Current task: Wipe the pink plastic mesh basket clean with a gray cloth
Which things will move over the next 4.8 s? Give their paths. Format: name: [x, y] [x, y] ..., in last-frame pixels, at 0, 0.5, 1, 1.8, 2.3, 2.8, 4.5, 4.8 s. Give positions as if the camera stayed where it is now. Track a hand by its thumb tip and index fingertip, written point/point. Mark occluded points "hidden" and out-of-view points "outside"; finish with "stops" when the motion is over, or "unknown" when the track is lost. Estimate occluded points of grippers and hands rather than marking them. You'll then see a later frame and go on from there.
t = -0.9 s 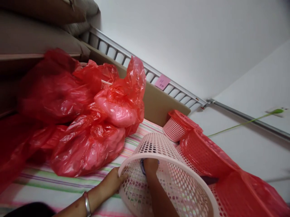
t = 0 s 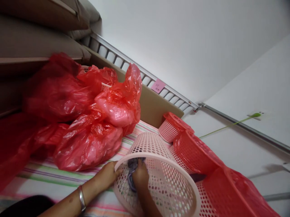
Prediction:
gray cloth: [133, 171] [135, 166] [127, 190] [133, 162] [127, 184] [132, 166] [129, 170] [126, 185]
left hand: [124, 170]/[127, 168] [125, 183]/[125, 191] [125, 182]/[125, 193] [124, 176]/[123, 178] [126, 177]/[124, 183] [121, 171]/[120, 173] [124, 174]/[121, 183] [124, 176]/[122, 185]
right hand: [139, 168]/[138, 160] [138, 154]/[139, 150] [126, 205]/[130, 188] [138, 153]/[138, 149] [129, 196]/[130, 182] [132, 152]/[135, 149] [136, 171]/[134, 163] [129, 200]/[129, 186]

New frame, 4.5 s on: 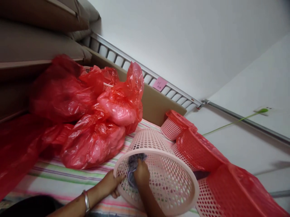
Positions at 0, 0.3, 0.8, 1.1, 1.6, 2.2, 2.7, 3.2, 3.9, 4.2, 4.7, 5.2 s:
gray cloth: [133, 168] [130, 182] [136, 161] [133, 169] [128, 185] [134, 162] [131, 166] [131, 180] [134, 160] [129, 174] [131, 174] [134, 159]
left hand: [128, 172]/[125, 181] [128, 174]/[126, 182] [126, 168]/[125, 174] [127, 178]/[125, 184] [127, 174]/[124, 183] [124, 164]/[123, 167] [126, 176]/[124, 187] [128, 178]/[128, 183] [126, 177]/[123, 185] [126, 177]/[125, 183] [128, 176]/[127, 182] [126, 170]/[125, 170]
right hand: [140, 169]/[138, 161] [134, 196]/[133, 183] [138, 148]/[141, 146] unknown

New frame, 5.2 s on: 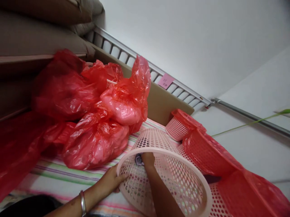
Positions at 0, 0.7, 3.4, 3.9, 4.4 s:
light pink mesh basket: [162, 171] [162, 175] [162, 178] [161, 172] [159, 174]
gray cloth: [139, 159] [132, 180] [132, 182] [137, 165] [143, 165]
left hand: [130, 173]/[129, 172] [130, 175]/[128, 187] [128, 171]/[129, 175] [127, 168]/[128, 172] [127, 167]/[127, 170]
right hand: [139, 152]/[142, 149] [135, 182]/[136, 172] [135, 183]/[135, 175] [144, 146]/[145, 144] [152, 165]/[155, 156]

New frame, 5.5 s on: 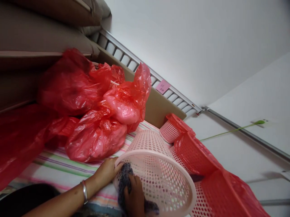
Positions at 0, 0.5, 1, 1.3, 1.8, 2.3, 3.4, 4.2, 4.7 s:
light pink mesh basket: [154, 171] [156, 169] [157, 169] [156, 170] [155, 166] [154, 167] [156, 163] [152, 171] [157, 169]
gray cloth: [125, 181] [125, 180] [125, 179] [126, 178] [147, 165] [147, 166] hidden [122, 179] [152, 168]
left hand: [124, 162]/[124, 165] [124, 164]/[123, 168] [127, 172]/[126, 182] [125, 167]/[123, 174] [123, 157]/[123, 159] [123, 167]/[120, 181] [125, 162]/[126, 166] [124, 160]/[124, 164] [126, 162]/[123, 169]

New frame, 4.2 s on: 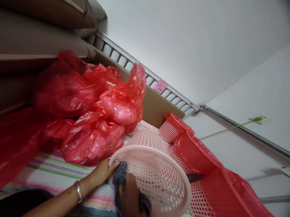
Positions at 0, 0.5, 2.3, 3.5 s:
light pink mesh basket: [150, 171] [154, 168] [152, 169] [153, 165]
gray cloth: [120, 180] [150, 168] [146, 168] [148, 162]
left hand: [121, 161]/[122, 165] [123, 163]/[120, 170] [122, 169]/[119, 178] [120, 162]/[118, 172]
right hand: [124, 186]/[123, 174] [136, 148]/[138, 146] [131, 151]/[134, 149] [132, 145]/[134, 144]

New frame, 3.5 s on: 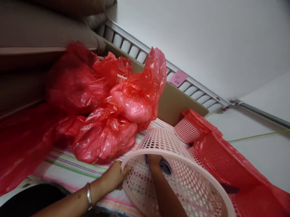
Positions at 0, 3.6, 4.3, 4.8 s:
gray cloth: [164, 166] [142, 170] [137, 177] [144, 165]
left hand: [132, 164]/[130, 175] [132, 167]/[134, 171] [133, 167]/[134, 170] [135, 174]/[133, 177]
right hand: [145, 145]/[146, 143] [144, 153]/[145, 150] [143, 165]/[142, 159] [144, 149]/[147, 147]

